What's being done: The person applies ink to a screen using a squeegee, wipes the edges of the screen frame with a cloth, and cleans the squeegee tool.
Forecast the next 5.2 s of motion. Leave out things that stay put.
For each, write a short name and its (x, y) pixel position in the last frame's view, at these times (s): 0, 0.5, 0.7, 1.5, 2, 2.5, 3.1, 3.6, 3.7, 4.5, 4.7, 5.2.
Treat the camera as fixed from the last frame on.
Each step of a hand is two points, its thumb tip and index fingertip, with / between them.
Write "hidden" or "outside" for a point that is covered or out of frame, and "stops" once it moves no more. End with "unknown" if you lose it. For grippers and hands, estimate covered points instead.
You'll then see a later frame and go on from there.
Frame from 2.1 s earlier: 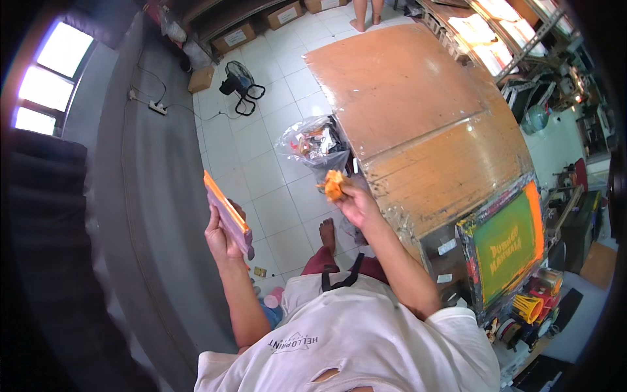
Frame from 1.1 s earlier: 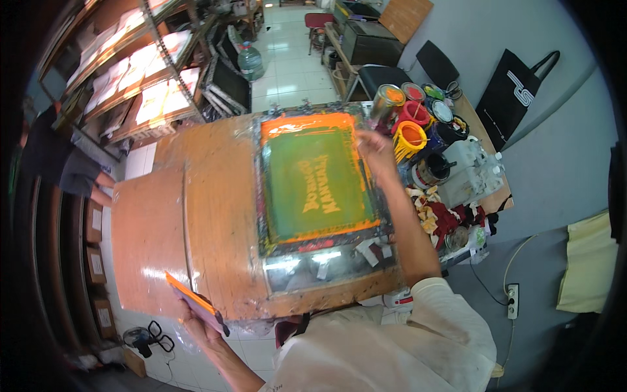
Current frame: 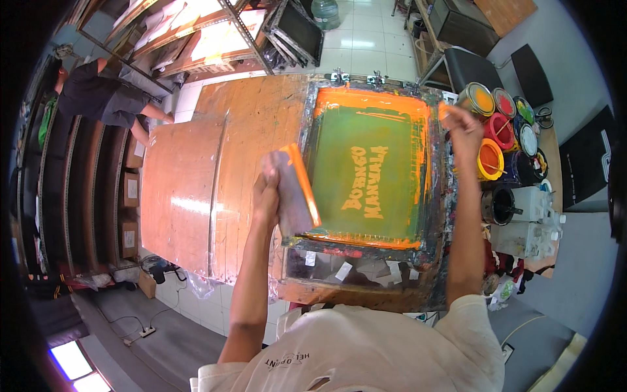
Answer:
squeegee with orange blade: (296, 190) (307, 163) (303, 164) (210, 327) (204, 334) (200, 261) (257, 228) (286, 184) (288, 181) (268, 216) stops
small orange-stained rag wad: (444, 112) (341, 140) (343, 143) (194, 285) hidden hidden hidden hidden hidden hidden hidden hidden
yellow cloth rag: hidden hidden hidden hidden hidden (467, 261) (499, 245) (453, 261) (451, 263) (536, 225) (535, 227) (548, 227)
translucent plastic solvent jug: (517, 239) (517, 239) (517, 239) (517, 239) (517, 239) (517, 239) (517, 239) (517, 239) (517, 239) (517, 239) (514, 239) (516, 258)
left hand: (274, 169)/(280, 167) (299, 138)/(296, 144) (290, 141)/(295, 148) (195, 330)/(201, 319) (192, 338)/(196, 329) (186, 252)/(197, 253) (242, 212)/(257, 208) (272, 161)/(285, 160) (277, 156)/(289, 157) (247, 199)/(262, 190) (244, 204)/(259, 196) (245, 205)/(261, 194)
right hand: (447, 117)/(447, 108) (342, 144)/(345, 134) (344, 144)/(346, 135) (198, 282)/(192, 281) (208, 271)/(199, 269) (423, 260)/(430, 252) (503, 256)/(502, 255) (445, 270)/(458, 258) (440, 268)/(450, 256) (530, 235)/(540, 220) (519, 242)/(541, 225) (532, 244)/(547, 221)

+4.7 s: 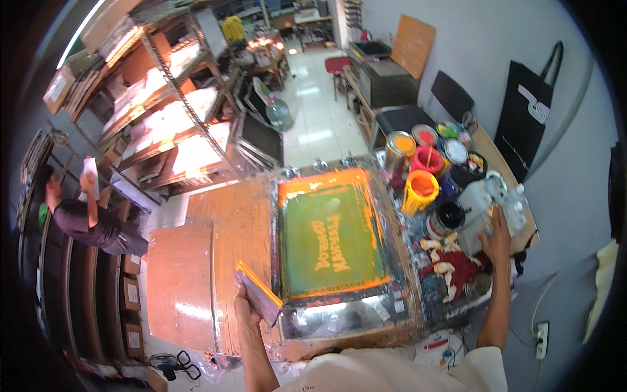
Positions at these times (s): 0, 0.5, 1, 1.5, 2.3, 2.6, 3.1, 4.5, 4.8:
squeegee with orange blade: (260, 293) (261, 291) (251, 307) (258, 302) (255, 308) (252, 321) (251, 323) (271, 264) (275, 253)
yellow cloth rag: (491, 211) (503, 202) (476, 264) (469, 270) (416, 259) (381, 241) (379, 244) (509, 203) (401, 225)
translucent plastic solvent jug: (476, 232) (486, 245) (489, 308) (491, 311) (454, 300) (425, 273) (424, 273) (481, 232) (481, 232)
left hand: (237, 283)/(249, 276) (238, 283)/(250, 274) (234, 295)/(244, 288) (239, 290)/(250, 289) (238, 296)/(249, 295) (233, 311)/(244, 308) (232, 313)/(243, 310) (252, 253)/(260, 252) (258, 241)/(265, 244)
right hand: (486, 232)/(496, 206) (496, 226)/(502, 199) (487, 281)/(469, 262) (485, 286)/(463, 267) (442, 277)/(409, 262) (406, 252)/(379, 247) (406, 254)/(376, 247) (506, 206)/(507, 198) (408, 223)/(410, 217)

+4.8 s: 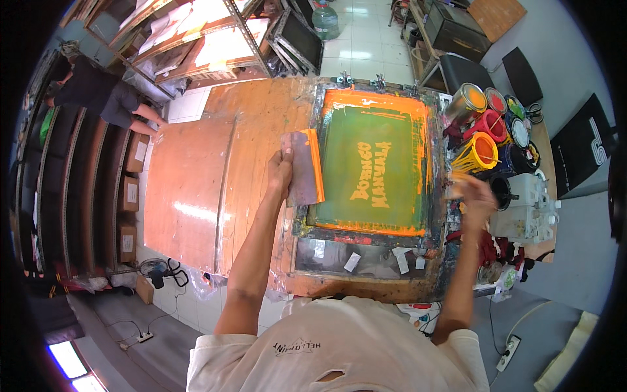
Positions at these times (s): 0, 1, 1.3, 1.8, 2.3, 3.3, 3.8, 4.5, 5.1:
squeegee with orange blade: (304, 168) (312, 172) stops
yellow cloth rag: (457, 182) (318, 146) (319, 147) (320, 133) (320, 146) (316, 140) (316, 140) (318, 140) (325, 146)
left hand: (288, 150)/(294, 154) (305, 153)/(298, 159) stops
right hand: (462, 182)/(465, 177) (323, 159)/(316, 153) (321, 156)/(317, 152) (321, 143)/(319, 141) (328, 147)/(327, 141) (322, 151)/(315, 142) (322, 148)/(317, 140) (321, 144)/(319, 140) (325, 152)/(326, 148)

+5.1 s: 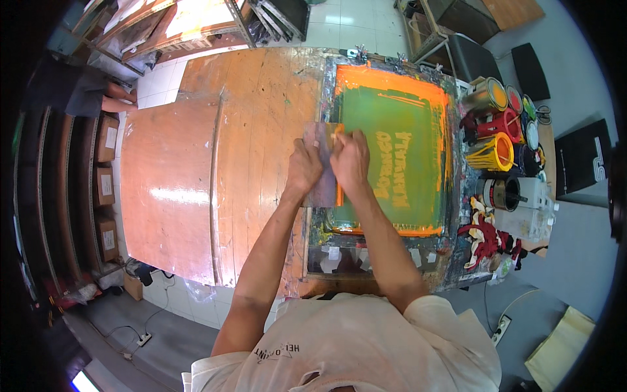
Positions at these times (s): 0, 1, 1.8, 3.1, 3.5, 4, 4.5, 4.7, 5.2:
yellow cloth rag: (338, 133) (346, 209) (340, 171) (340, 136) (336, 140) (340, 123) (341, 130) (335, 193) (335, 174)
right hand: (338, 141)/(339, 135) (349, 205)/(346, 198) (344, 175)/(339, 171) (345, 132)/(344, 125) (338, 157)/(338, 145) (340, 130)/(339, 125) (340, 139)/(339, 134) (339, 186)/(335, 182) (338, 174)/(338, 170)

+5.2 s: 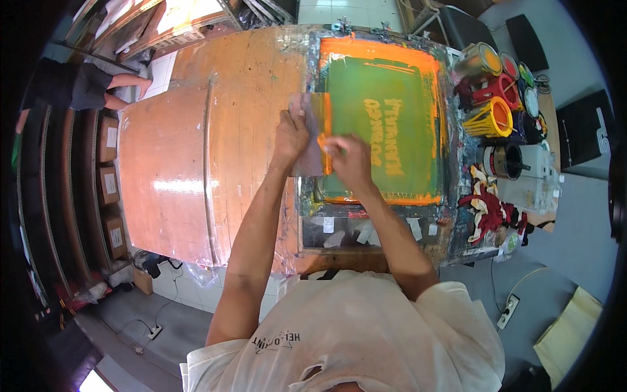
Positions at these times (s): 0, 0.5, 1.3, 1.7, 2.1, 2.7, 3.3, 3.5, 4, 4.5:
yellow cloth rag: (324, 143) (324, 97) (330, 163) (327, 149) (325, 139) (316, 95) (321, 168) (321, 146) (323, 167) (323, 162)
right hand: (327, 143)/(327, 139) (327, 104)/(329, 102) (339, 161)/(336, 153) (332, 153)/(326, 145) (332, 141)/(327, 138) (324, 98)/(316, 94) (331, 166)/(327, 163) (331, 152)/(328, 149) (334, 167)/(330, 166) (334, 156)/(333, 157)

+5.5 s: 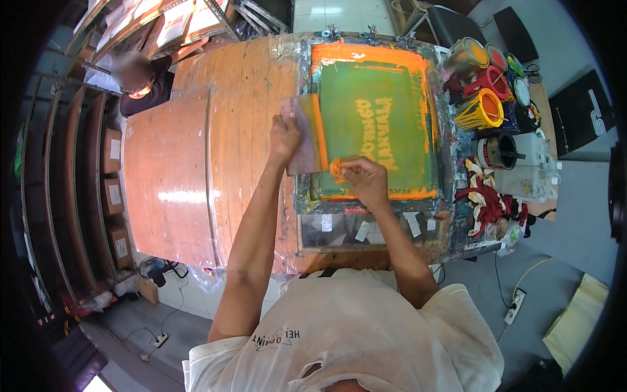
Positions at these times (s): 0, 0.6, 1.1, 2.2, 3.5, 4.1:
squeegee with orange blade: (305, 134) (300, 133) (299, 129) (323, 127) (333, 148) (330, 154)
yellow cloth rag: (338, 170) (348, 148) (338, 156) (349, 104) (355, 127) (361, 142)
left hand: (290, 112)/(283, 121) (272, 119)/(281, 127) (279, 117)/(279, 129) (316, 139)/(298, 126) (320, 162)/(313, 151) (322, 163)/(314, 152)
right hand: (340, 171)/(338, 164) (343, 150)/(344, 140) (344, 168)/(337, 152) (358, 100)/(350, 97) (355, 131)/(353, 125) (360, 139)/(356, 126)

